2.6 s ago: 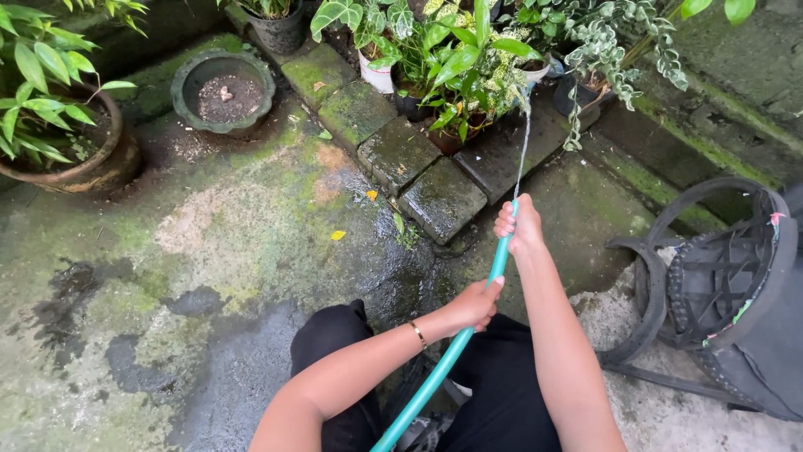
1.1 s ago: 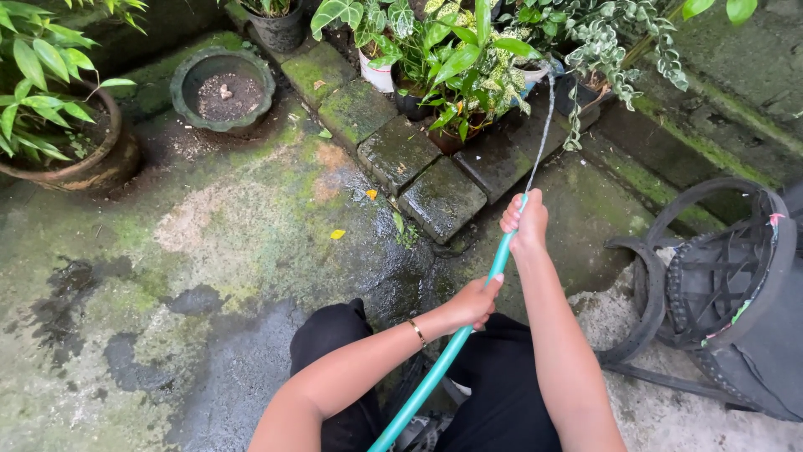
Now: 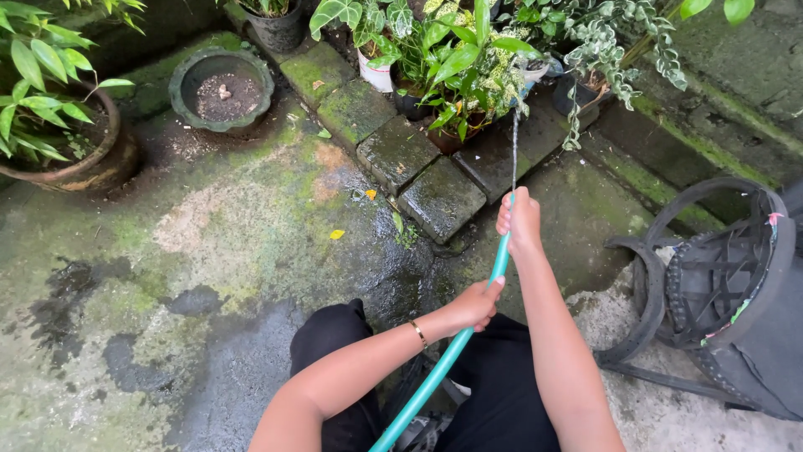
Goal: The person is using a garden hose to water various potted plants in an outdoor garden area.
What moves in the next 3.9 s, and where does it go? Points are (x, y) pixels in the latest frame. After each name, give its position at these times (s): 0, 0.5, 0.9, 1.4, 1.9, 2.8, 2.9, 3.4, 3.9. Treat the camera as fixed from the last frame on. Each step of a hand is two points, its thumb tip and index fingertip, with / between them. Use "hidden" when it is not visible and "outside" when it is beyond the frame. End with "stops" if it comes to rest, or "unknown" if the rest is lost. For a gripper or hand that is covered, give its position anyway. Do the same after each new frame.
right hand: (514, 192)/(507, 207) (514, 190)/(504, 209) (514, 190)/(505, 209) (516, 190)/(507, 208) (513, 192)/(506, 208) (492, 201)/(487, 217) (486, 207)/(483, 226) (490, 205)/(485, 222) (480, 207)/(479, 226)

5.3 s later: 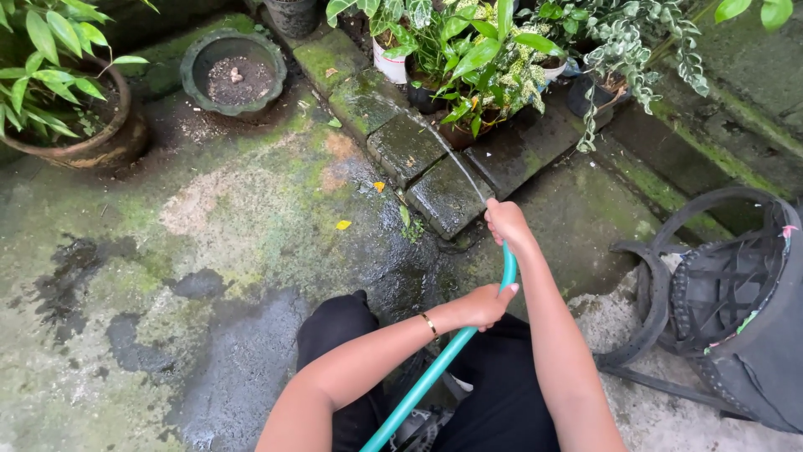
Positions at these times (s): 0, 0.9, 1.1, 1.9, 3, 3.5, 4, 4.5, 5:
right hand: (491, 203)/(489, 221) (494, 202)/(491, 220) (497, 201)/(493, 220) (500, 202)/(496, 220) (496, 207)/(493, 225) (496, 207)/(493, 227) (495, 215)/(495, 238) stops

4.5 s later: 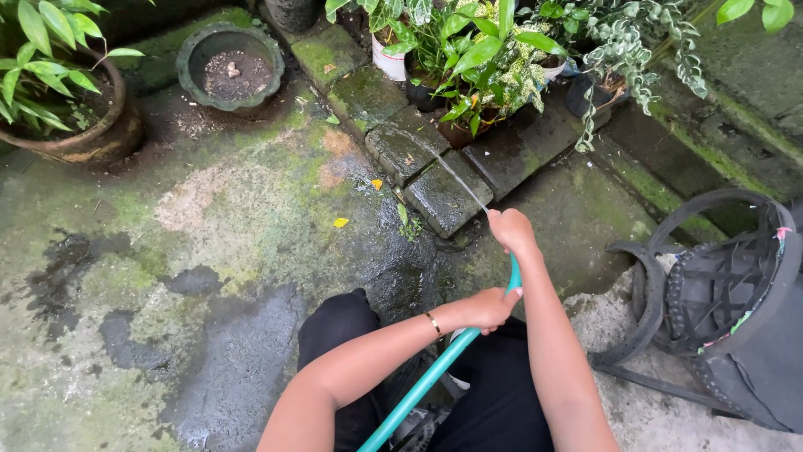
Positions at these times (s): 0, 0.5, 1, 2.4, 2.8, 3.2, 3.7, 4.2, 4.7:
teal garden hose: (463, 340) (463, 340) (462, 341) (454, 341) (455, 340) (456, 341) (446, 338) (444, 339) (413, 329)
left hand: (520, 288)/(510, 312) (518, 288)/(510, 312) (519, 288)/(510, 311) (515, 286)/(508, 307) (514, 287)/(507, 310) (514, 289)/(506, 310) (509, 283)/(497, 295) (508, 281)/(495, 287) (482, 279)/(468, 289)
right hand: (492, 217)/(496, 242) (493, 217)/(496, 238) (496, 215)/(496, 238) (495, 210)/(497, 231) (497, 211)/(499, 229) (497, 210)/(500, 229) (519, 195)/(513, 208) (525, 190)/(516, 206) (511, 187)/(503, 203)

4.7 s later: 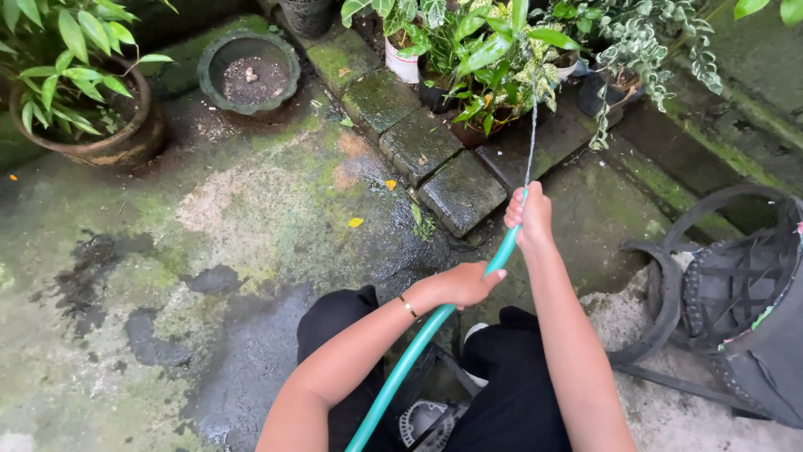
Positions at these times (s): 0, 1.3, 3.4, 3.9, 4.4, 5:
teal garden hose: (433, 325) (334, 316) (502, 318) (539, 299) (562, 321) (556, 332)
left hand: (502, 275)/(487, 285) (328, 358)/(317, 370) unknown
right hand: (528, 185)/(521, 201) (349, 157)/(344, 179) (619, 157)/(612, 177) (653, 153)/(634, 165) (640, 204)/(632, 213) (633, 215)/(626, 223)

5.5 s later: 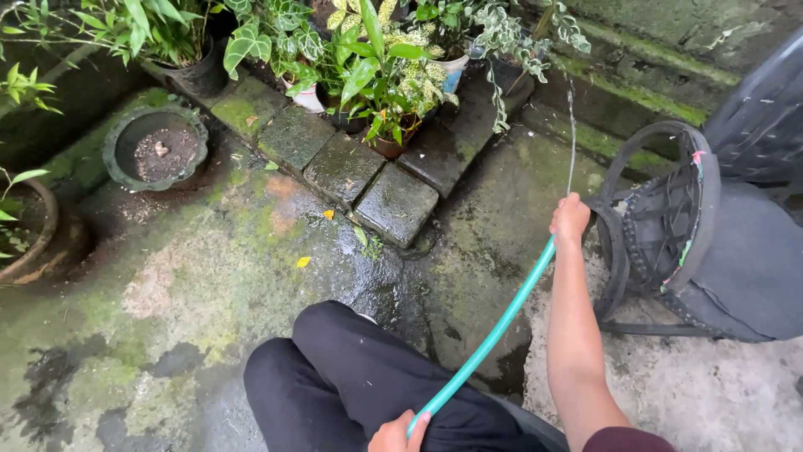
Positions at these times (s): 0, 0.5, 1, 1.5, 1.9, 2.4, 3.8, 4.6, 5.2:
teal garden hose: (501, 328) (498, 323) (472, 337) (477, 329) (510, 331) (517, 332) (508, 298) (482, 317) (483, 318)
left hand: (429, 409)/(409, 436) (426, 411)/(407, 435) (435, 275)/(434, 276) (430, 235)/(435, 230) (479, 151)/(495, 150) (495, 162)/(498, 158) (517, 267)/(524, 287) (493, 250)/(502, 271) (491, 251)/(501, 272)
right hand: (572, 200)/(564, 207) (570, 191)/(561, 203) (546, 172)/(536, 181) (535, 175)/(521, 187) (520, 193)/(511, 207) (532, 209)/(526, 213) (533, 194)/(528, 201) (511, 180)/(507, 195) (495, 177)/(489, 196)

